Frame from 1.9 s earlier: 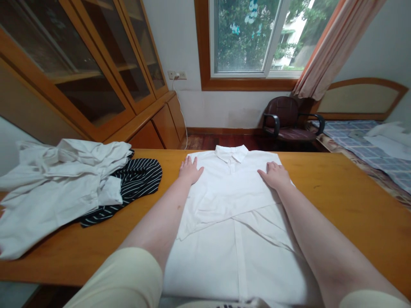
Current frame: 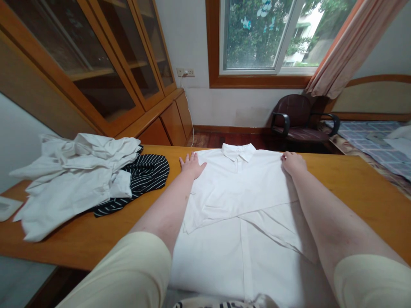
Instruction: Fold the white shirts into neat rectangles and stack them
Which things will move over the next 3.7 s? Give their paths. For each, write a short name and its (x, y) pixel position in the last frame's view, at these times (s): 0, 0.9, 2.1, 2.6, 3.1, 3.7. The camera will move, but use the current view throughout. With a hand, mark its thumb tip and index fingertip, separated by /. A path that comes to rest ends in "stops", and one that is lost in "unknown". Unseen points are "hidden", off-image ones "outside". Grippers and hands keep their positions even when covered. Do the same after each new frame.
white collared shirt: (243, 218) (242, 220) (240, 219) (240, 219) (242, 221) (239, 231)
right hand: (283, 157)/(282, 157) (274, 164)/(283, 156) (287, 163)/(292, 156) (287, 165)/(286, 163) (303, 166)/(305, 165) unknown

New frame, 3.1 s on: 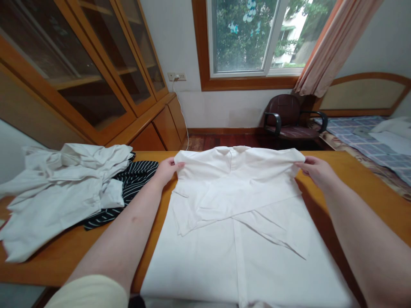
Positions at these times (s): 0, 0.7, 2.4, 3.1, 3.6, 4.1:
white collared shirt: (238, 222) (236, 233) stops
left hand: (186, 164)/(183, 162) (190, 183)/(188, 178) (180, 183)/(177, 180) (178, 181)/(174, 180) (180, 175)/(179, 171) (180, 178)/(176, 183)

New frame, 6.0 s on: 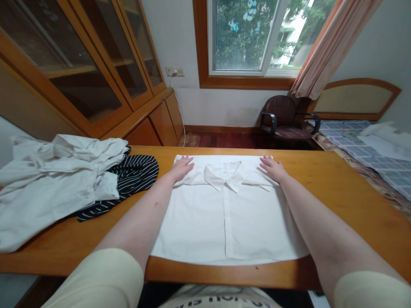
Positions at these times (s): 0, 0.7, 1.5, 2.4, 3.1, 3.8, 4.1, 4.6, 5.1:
left hand: (194, 165)/(192, 159) (212, 183)/(212, 177) (210, 181)/(209, 182) (203, 188)/(204, 193) (198, 184)/(193, 192) (172, 177)/(170, 180) (169, 180)/(167, 180) (201, 183)/(200, 172) (193, 178)/(184, 168)
right hand: (261, 164)/(261, 160) (242, 186)/(242, 181) (249, 179)/(245, 174) (254, 190)/(260, 201) (258, 187)/(261, 190) (280, 178)/(282, 184) (280, 181)/(283, 184) (254, 183)/(258, 172) (264, 177)/(270, 169)

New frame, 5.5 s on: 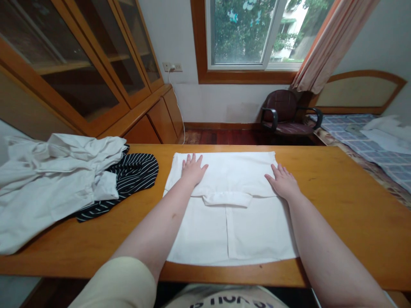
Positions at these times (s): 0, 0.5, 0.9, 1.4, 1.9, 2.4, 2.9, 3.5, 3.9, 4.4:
left hand: (207, 164)/(200, 156) (184, 158)/(174, 153) (175, 161)/(175, 158) (179, 157)/(177, 153) (180, 157)/(180, 152) (182, 159)/(178, 154) (179, 158)/(178, 151) (181, 161)/(175, 150) (180, 163)/(180, 151) (176, 160)/(168, 150)
right hand: (266, 174)/(273, 165) (267, 174)/(273, 165) (255, 172)/(261, 163) (223, 173)/(226, 166) stops

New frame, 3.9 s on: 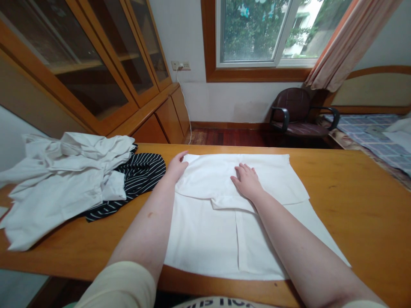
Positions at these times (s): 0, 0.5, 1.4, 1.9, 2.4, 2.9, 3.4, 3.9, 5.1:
white collared shirt: (243, 214) (243, 213) (242, 212) (235, 211) (234, 209) (234, 209) (234, 210) (235, 211) (243, 222)
left hand: (187, 164)/(187, 152) (183, 161)/(175, 151) (198, 164)/(189, 155) unknown
right hand: (233, 177)/(236, 169) (233, 176)/(236, 168) (233, 176)/(236, 167) (268, 165)/(278, 158) (271, 162)/(282, 156) (272, 162)/(282, 156) (279, 164)/(287, 157) (283, 164)/(286, 162) (315, 192)/(320, 196)

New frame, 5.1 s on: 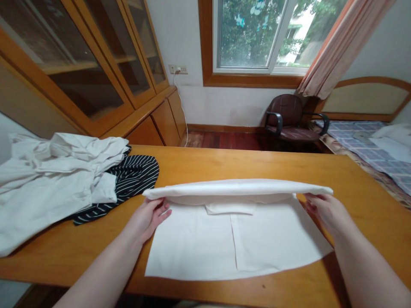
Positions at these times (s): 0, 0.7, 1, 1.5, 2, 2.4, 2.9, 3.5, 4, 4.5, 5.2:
white collared shirt: (234, 224) (227, 193) (226, 191) (226, 186) (228, 190) (228, 191) (228, 190) (230, 191) (230, 189) (230, 187) (227, 183)
left hand: (165, 199)/(163, 193) (156, 167)/(158, 160) (229, 227)/(233, 209) (233, 210)/(232, 190) (235, 205)/(236, 194) (230, 212)/(228, 195) (183, 184)/(193, 185) (185, 187)/(185, 179) (183, 188)/(185, 180) (186, 199)/(180, 210) (184, 188)/(182, 177)
right hand: (303, 194)/(308, 198) (281, 184)/(283, 178) (259, 193)/(257, 175) (246, 180)/(238, 171) (245, 208)/(239, 204) (235, 212)/(239, 202) (236, 213)/(238, 201) (212, 250)/(210, 216) (215, 235)/(215, 207) (217, 235)/(214, 211) (226, 226)/(225, 204)

